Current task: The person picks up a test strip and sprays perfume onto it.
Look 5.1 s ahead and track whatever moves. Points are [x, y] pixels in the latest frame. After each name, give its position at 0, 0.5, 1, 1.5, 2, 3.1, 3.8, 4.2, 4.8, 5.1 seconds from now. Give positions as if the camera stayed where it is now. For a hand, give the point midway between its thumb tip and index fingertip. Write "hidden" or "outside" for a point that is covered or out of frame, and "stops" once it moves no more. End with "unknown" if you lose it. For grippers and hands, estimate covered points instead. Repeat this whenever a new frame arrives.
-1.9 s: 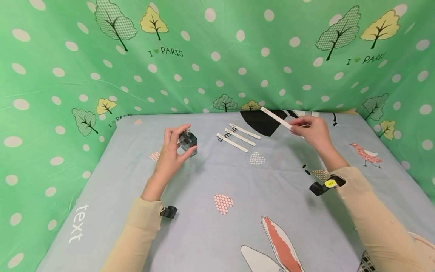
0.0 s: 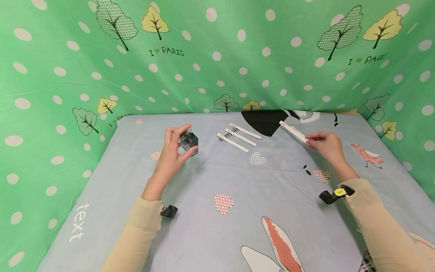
white paper test strip: [294, 132] [295, 136] [296, 137] [295, 138] [301, 138] stops
right hand: [307, 140] [308, 143] [307, 145] [309, 146] [309, 145] [300, 139] [291, 136] [282, 134] [267, 131] [263, 130]

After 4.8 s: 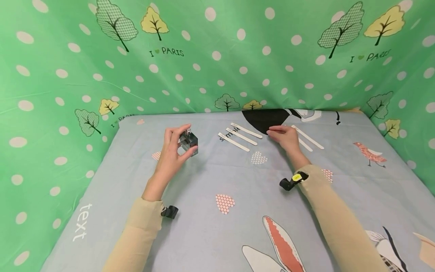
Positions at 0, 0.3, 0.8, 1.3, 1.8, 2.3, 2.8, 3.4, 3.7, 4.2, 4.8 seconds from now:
dark glass perfume bottle: [189, 141] [189, 141] [192, 141] [193, 141] [192, 143] [190, 140] [193, 137] [197, 137] [198, 138] [197, 138] [192, 137]
white paper test strip: [246, 130] [246, 130] [246, 130] [247, 130] [246, 130] [263, 118] [270, 113] [259, 120] [254, 121] [253, 119] [263, 119]
left hand: [190, 136] [190, 137] [193, 137] [194, 137] [193, 138] [191, 135] [195, 133] [199, 131] [201, 133] [199, 133] [193, 132]
right hand: [268, 130] [264, 129] [261, 133] [259, 135] [259, 135] [275, 125] [282, 121] [274, 128] [268, 129] [267, 127] [277, 128]

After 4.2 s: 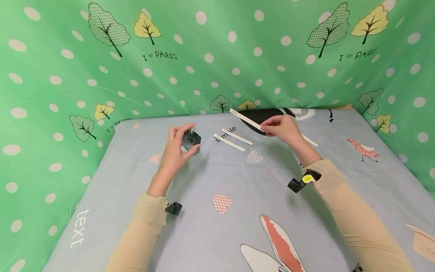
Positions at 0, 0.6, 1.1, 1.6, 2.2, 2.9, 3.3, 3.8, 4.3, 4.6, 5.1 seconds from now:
white paper test strip: [247, 119] [256, 119] [268, 121] [275, 127] [279, 135] [281, 138] stops
right hand: [260, 127] [270, 127] [280, 129] [288, 135] [292, 142] [294, 145] [294, 146] [296, 145] [293, 144] [290, 143] [282, 141]

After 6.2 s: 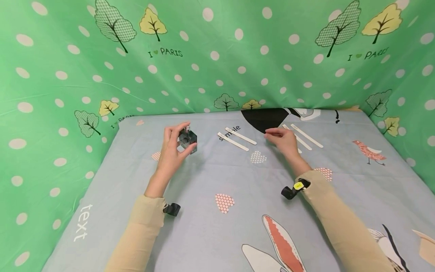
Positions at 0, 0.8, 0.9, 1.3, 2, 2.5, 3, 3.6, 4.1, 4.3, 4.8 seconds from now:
white paper test strip: [241, 135] [241, 135] [241, 135] [241, 135] [241, 135] [242, 136] [242, 134] [240, 129] [238, 126] stops
right hand: [265, 133] [255, 137] [255, 138] [253, 141] [253, 142] [253, 142] [254, 139] [254, 133] [252, 130] stops

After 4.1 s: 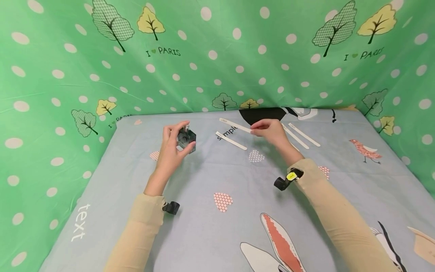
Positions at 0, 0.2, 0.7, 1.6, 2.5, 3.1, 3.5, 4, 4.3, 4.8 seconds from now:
white paper test strip: [236, 125] [235, 125] [235, 124] [240, 121] [260, 124] [271, 131] [273, 137] [276, 142] [277, 143] [279, 145]
right hand: [250, 130] [250, 129] [249, 129] [255, 127] [272, 130] [283, 137] [285, 143] [289, 147] [290, 148] [288, 145]

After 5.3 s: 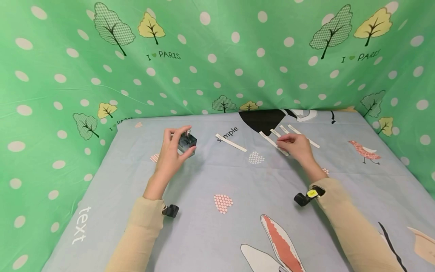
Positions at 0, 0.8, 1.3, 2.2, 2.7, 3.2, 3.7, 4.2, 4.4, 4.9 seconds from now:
white paper test strip: [231, 143] [231, 143] [231, 143] [231, 143] [231, 143] [233, 141] [233, 141] [239, 137] [242, 134] [243, 132]
right hand: [277, 141] [258, 137] [250, 139] [244, 141] [242, 146] [241, 150] [241, 150] [247, 145] [249, 143] [253, 142]

